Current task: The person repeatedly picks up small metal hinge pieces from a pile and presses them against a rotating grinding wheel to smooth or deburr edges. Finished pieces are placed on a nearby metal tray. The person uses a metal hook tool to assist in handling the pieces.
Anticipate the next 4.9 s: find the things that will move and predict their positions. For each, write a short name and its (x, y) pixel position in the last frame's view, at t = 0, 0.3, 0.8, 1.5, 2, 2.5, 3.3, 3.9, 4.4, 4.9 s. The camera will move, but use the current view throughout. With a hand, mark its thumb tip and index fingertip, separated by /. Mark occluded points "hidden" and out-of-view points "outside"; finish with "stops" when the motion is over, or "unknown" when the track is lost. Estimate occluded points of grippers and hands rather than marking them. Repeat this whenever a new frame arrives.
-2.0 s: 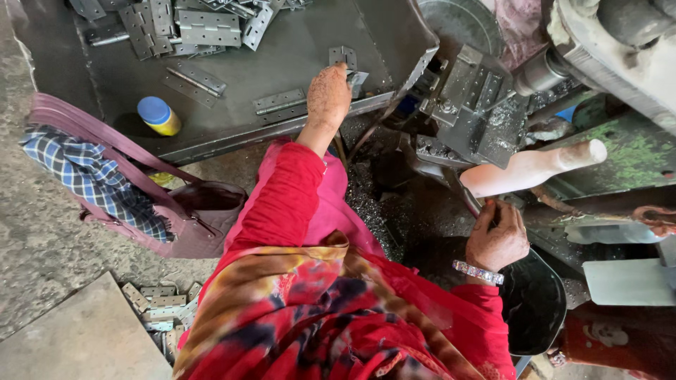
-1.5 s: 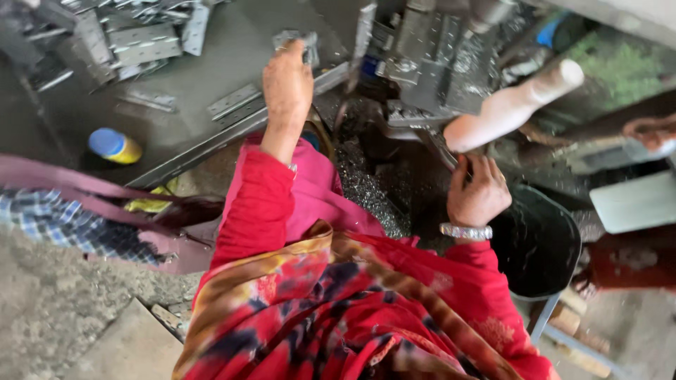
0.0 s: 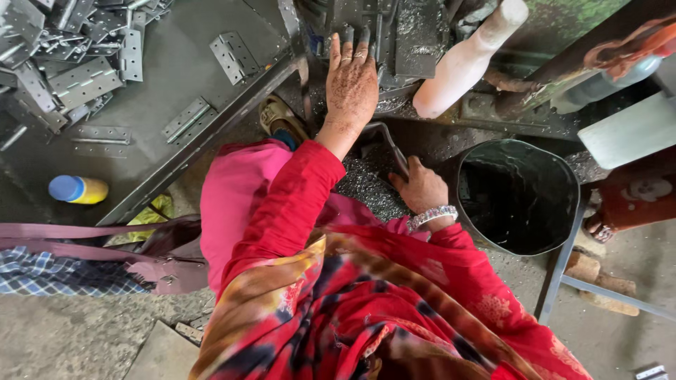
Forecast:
left hand: (375, 68)/(366, 58) (375, 57)/(365, 42) (371, 73)/(365, 52) (370, 75)/(368, 54) (366, 70)/(365, 47) (367, 70)/(365, 46) (366, 72)/(365, 49) stops

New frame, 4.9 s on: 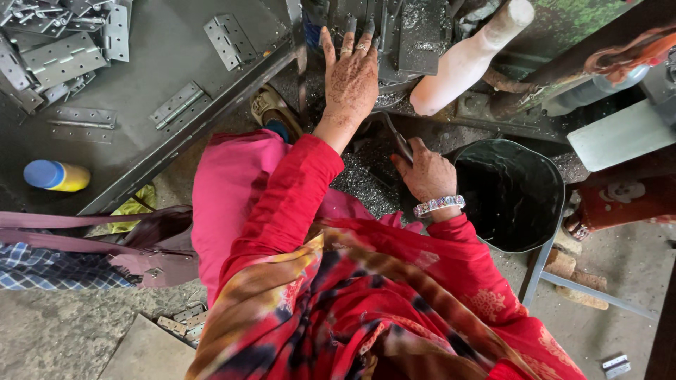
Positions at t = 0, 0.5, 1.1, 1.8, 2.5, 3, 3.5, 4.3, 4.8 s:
left hand: (370, 64)/(371, 38) (369, 65)/(370, 41) (369, 65)/(371, 40) (369, 66)/(371, 42) (370, 65)/(372, 41) (370, 65)/(371, 42) (370, 59)/(373, 41) (373, 41)/(372, 23) (376, 22)/(374, 13)
right hand: (392, 157)/(413, 151) (393, 158)/(411, 151) (393, 159)/(412, 151) (394, 159)/(412, 151) (394, 159)/(413, 153) (393, 160)/(413, 153) (396, 162)/(414, 155) (391, 169)/(410, 159) (390, 169)/(407, 167)

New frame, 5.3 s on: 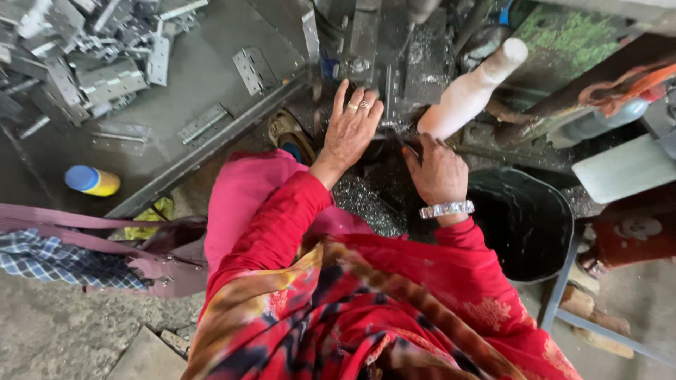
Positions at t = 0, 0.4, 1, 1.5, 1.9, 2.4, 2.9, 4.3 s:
steel butt hinge: (391, 91) (398, 52) (391, 74) (388, 66) (382, 63) (383, 61) hidden hidden
bent metal lever handle: (407, 142) (411, 142) (404, 149) (397, 161) (391, 166) (393, 166) (397, 164) (394, 161)
left hand: (376, 113)/(378, 97) (409, 66)/(410, 57) (392, 93)/(383, 72) (387, 90)/(378, 78) (381, 88)/(374, 72) (385, 78)/(376, 62) (384, 74)/(378, 57) (376, 77)/(372, 60)
right hand: (405, 149)/(423, 145) (404, 151)/(420, 147) (401, 159)/(415, 152) (394, 182)/(413, 178) (394, 187)/(410, 184) (395, 183)/(412, 178) (397, 181)/(413, 177) (391, 181)/(408, 179)

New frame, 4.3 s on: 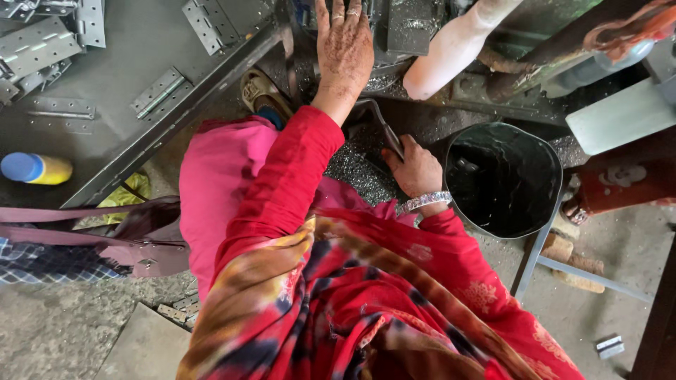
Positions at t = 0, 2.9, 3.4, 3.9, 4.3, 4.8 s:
steel butt hinge: (210, 23) hidden hidden hidden (351, 16) (382, 25)
bent metal lever handle: (386, 127) (371, 91) (370, 87) (378, 89) (389, 90) (398, 94)
right hand: (383, 150)/(401, 147) (408, 85)/(411, 84) (409, 79)/(409, 81) (407, 82)/(411, 80) (412, 87)/(418, 83) (412, 95)/(420, 93)

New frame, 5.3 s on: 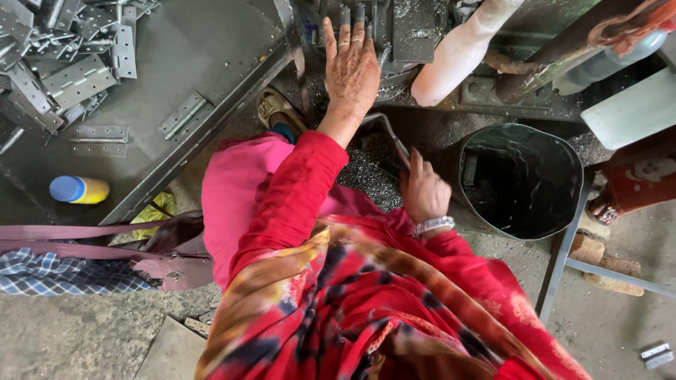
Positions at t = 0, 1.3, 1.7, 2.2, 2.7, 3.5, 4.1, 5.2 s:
left hand: (373, 53)/(362, 34) (367, 37)/(362, 21) (366, 40)/(360, 24) (366, 46)/(362, 29) (364, 38)/(361, 20) stops
right hand: (406, 161)/(417, 143) (394, 157)/(411, 153) (391, 150)/(409, 145) (390, 156)/(410, 148) (392, 157)/(409, 154) (388, 158)/(406, 154) (390, 155)/(409, 152) (389, 152)/(409, 146)

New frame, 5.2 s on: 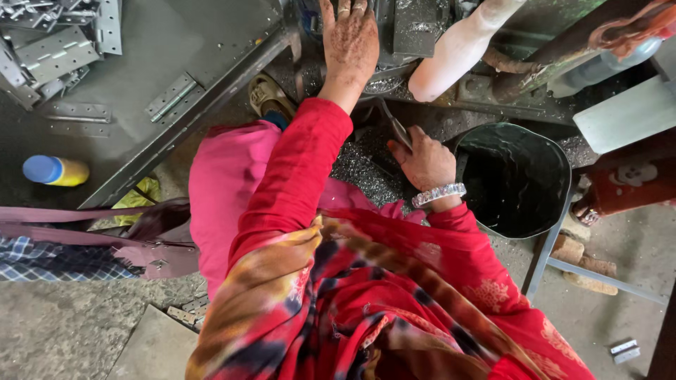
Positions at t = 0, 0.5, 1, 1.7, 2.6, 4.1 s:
steel butt hinge: hidden hidden hidden (377, 58) (381, 18) (382, 12)
right hand: (392, 146)/(413, 140) (390, 151)/(411, 147) (392, 153)/(410, 148) (395, 123)/(405, 118) (397, 127)/(411, 117) (392, 147)/(415, 142)

